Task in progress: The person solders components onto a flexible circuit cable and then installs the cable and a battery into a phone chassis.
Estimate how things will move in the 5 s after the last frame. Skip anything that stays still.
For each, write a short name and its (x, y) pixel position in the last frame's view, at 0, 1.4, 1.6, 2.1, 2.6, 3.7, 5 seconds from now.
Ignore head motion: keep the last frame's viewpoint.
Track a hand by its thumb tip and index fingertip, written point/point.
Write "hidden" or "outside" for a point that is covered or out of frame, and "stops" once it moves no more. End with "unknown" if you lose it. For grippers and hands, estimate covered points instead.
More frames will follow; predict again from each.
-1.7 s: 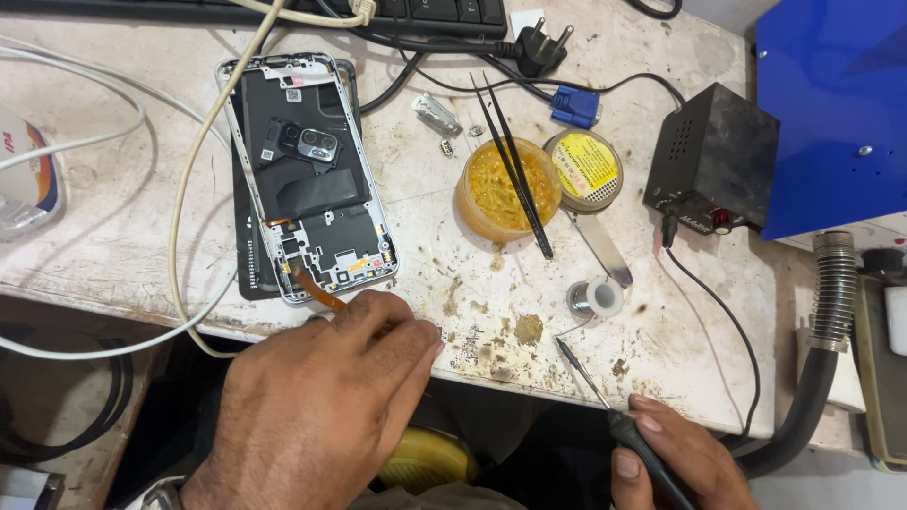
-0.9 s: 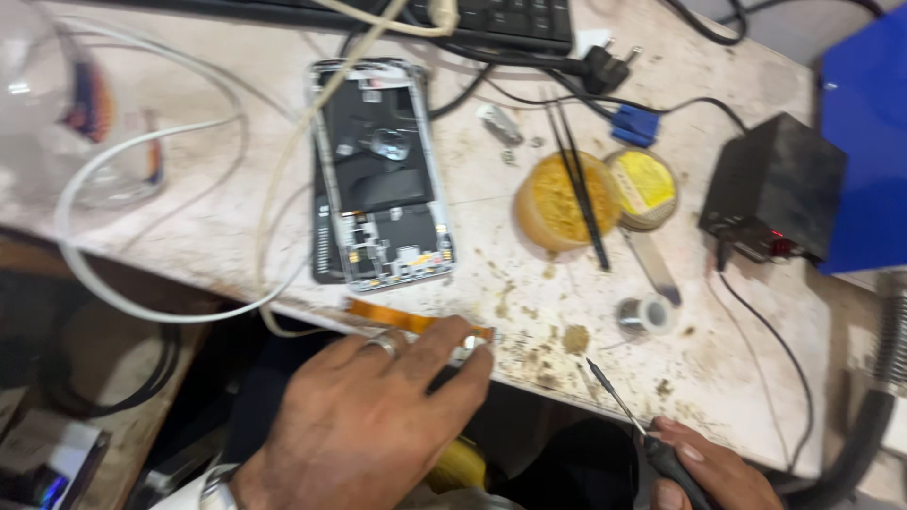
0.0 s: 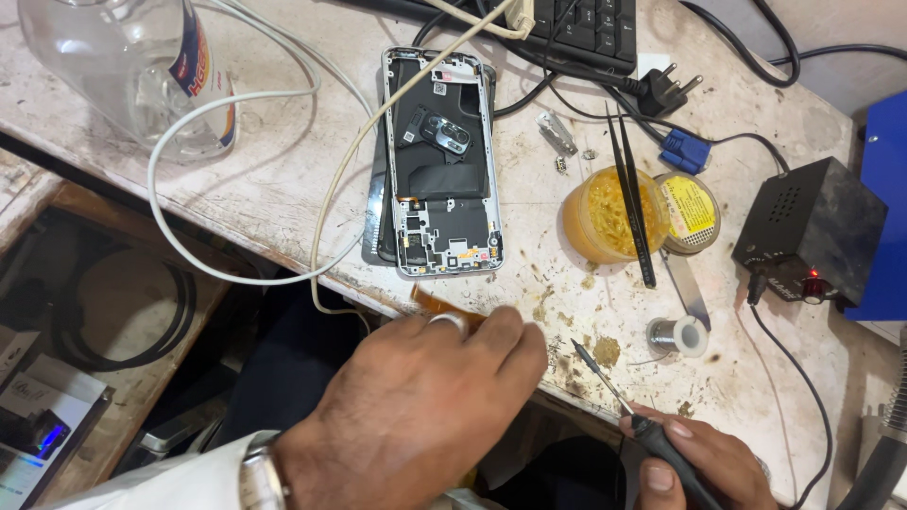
orange flexible circuit cable: (456, 312) (431, 263) (433, 262) (434, 263) (436, 262) (437, 263) (443, 264)
black-handled soldering iron: (652, 436) (610, 429) (610, 427) (608, 428) (606, 430) (608, 428) (617, 434)
left hand: (489, 393)/(515, 339) (504, 365)/(525, 332) (509, 360)/(528, 329) (507, 364)/(529, 331) (506, 365)/(529, 330) (509, 366)/(535, 325) (511, 372)/(534, 330)
right hand: (657, 446)/(677, 419) (596, 433)/(618, 411) (597, 433)/(619, 411) (594, 431)/(618, 412) (593, 435)/(619, 419) (602, 436)/(624, 419) (612, 443)/(632, 425)

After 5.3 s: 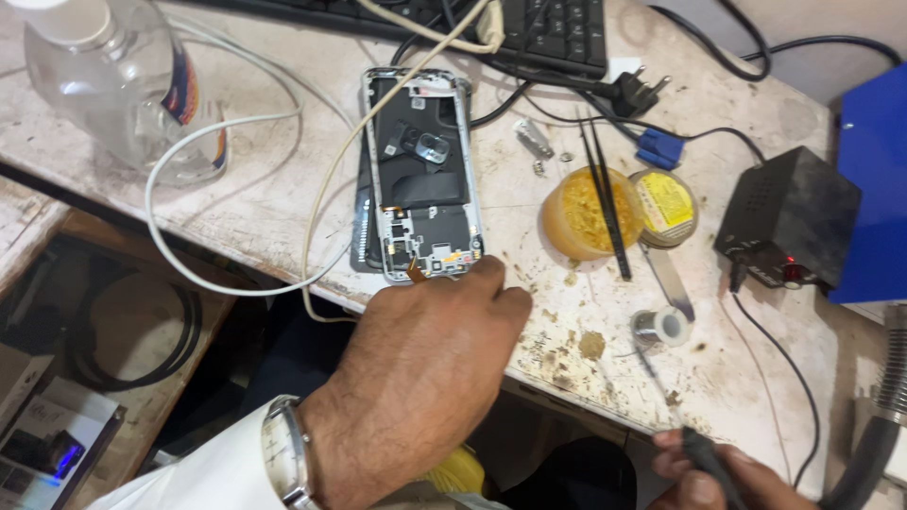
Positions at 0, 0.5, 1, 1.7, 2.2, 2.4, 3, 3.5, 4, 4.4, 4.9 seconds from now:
orange flexible circuit cable: (417, 273) (405, 270) (420, 275) (505, 336) (569, 408) (558, 428) (575, 427) (571, 432) (506, 480) (545, 488) (550, 428)
black-handled soldering iron: (697, 448) (862, 396) (833, 289) (828, 250) stops
left hand: (486, 352)/(496, 328) (478, 341)/(487, 323) (457, 377)/(484, 338) (496, 357)/(482, 342) (566, 436)/(533, 413) (557, 473)/(527, 449) (569, 498)/(545, 471) (577, 488)/(562, 473) (569, 472)/(561, 468) (548, 452)/(549, 450) (528, 444)/(534, 418)
right hand: (686, 454)/(718, 430) (904, 452)/(880, 414) (859, 295)/(828, 258) (857, 313)/(820, 288) (625, 428)/(638, 395) (569, 429)/(567, 399) (583, 416)/(588, 385) (590, 424)/(588, 386) (589, 422)/(579, 387) (571, 431)/(570, 401) (562, 439)/(565, 418)

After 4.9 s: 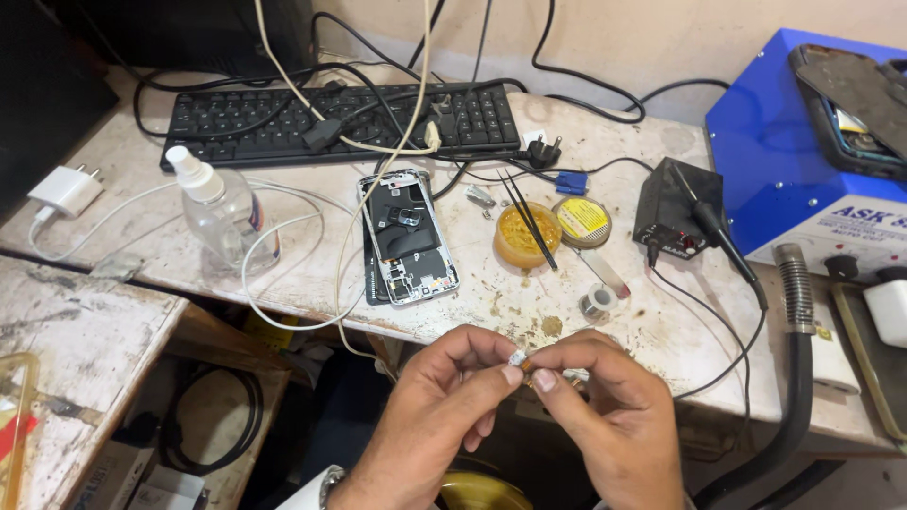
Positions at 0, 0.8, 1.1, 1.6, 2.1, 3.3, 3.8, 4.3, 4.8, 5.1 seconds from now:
orange flexible circuit cable: (529, 368) (541, 372) (571, 369) (517, 321) (524, 302) (549, 297) stops
black-handled soldering iron: (707, 220) (707, 220) (707, 220) (707, 220) (727, 270) (592, 363) stops
left hand: (510, 374)/(516, 363) (522, 384)/(519, 380) (518, 383)/(511, 379) (488, 345)/(483, 338) (492, 323)/(491, 315) (510, 315)/(489, 301) stops
right hand: (543, 379)/(540, 362) (555, 375)/(548, 368) (549, 373)/(545, 365) (733, 320)/(713, 291) (787, 315)/(758, 308) (605, 377)/(611, 366) stops

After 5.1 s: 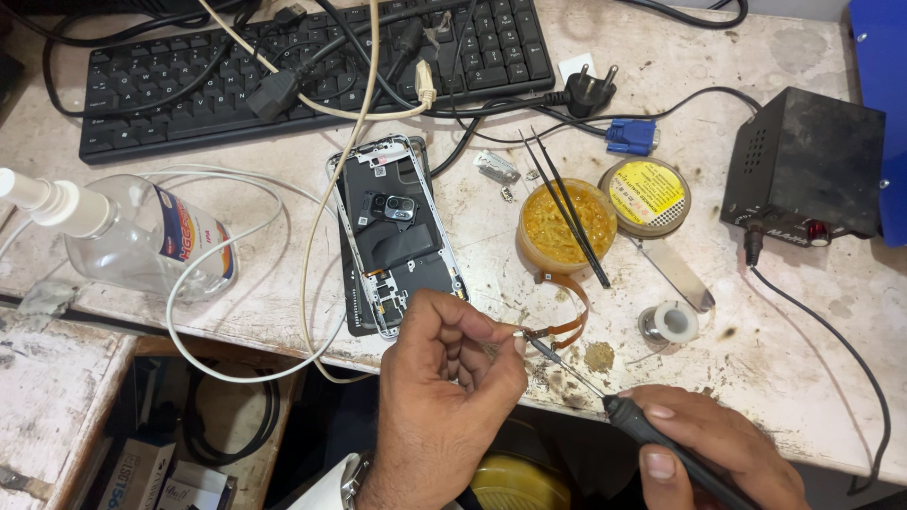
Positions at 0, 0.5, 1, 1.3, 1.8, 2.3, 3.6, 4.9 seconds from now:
black-handled soldering iron: (629, 418) (632, 417) (632, 418) (632, 418) (632, 418) (630, 417) (653, 420) (632, 429)
left hand: (517, 351)/(488, 336) (519, 349)/(489, 335) (519, 351)/(489, 333) (519, 351)/(489, 333) (521, 352)/(488, 335) (521, 346)/(489, 335) (521, 339)/(491, 330) (517, 362)/(515, 341)
right hand: (649, 428)/(660, 408) (650, 428)/(662, 408) (650, 426)/(662, 409) (650, 425)/(662, 408) (651, 429)/(661, 408) (646, 424)/(658, 408) (676, 429)/(683, 409) (647, 433)/(658, 410)

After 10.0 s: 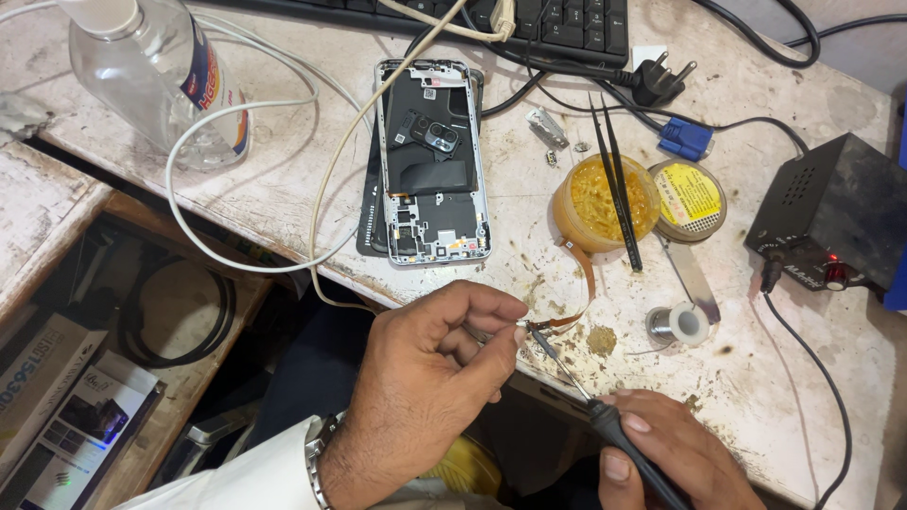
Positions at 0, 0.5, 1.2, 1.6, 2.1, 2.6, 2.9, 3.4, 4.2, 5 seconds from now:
orange flexible circuit cable: (582, 312) (581, 311) (570, 326) (597, 353) (594, 369) (567, 378) (580, 393) outside (507, 509) (499, 501)
black-handled soldering iron: (608, 422) (607, 422) (833, 439) outside (848, 246) (860, 233) (892, 267) stops
left hand: (517, 338)/(519, 319) (514, 339)/(517, 319) (523, 352)/(510, 303) (533, 371)/(501, 299) (515, 387)/(511, 310) (503, 391)/(494, 327) (516, 410)/(517, 346) (504, 501)/(525, 471) (481, 502)/(490, 432) outside/(485, 466)
right hand: (614, 434)/(631, 415) (611, 432)/(630, 414) (868, 497)/(847, 465) outside (873, 293)/(856, 281) (906, 276)/(879, 271) outside/(876, 345) outside/(553, 493) (525, 492)/(520, 476) (509, 501)/(512, 492)

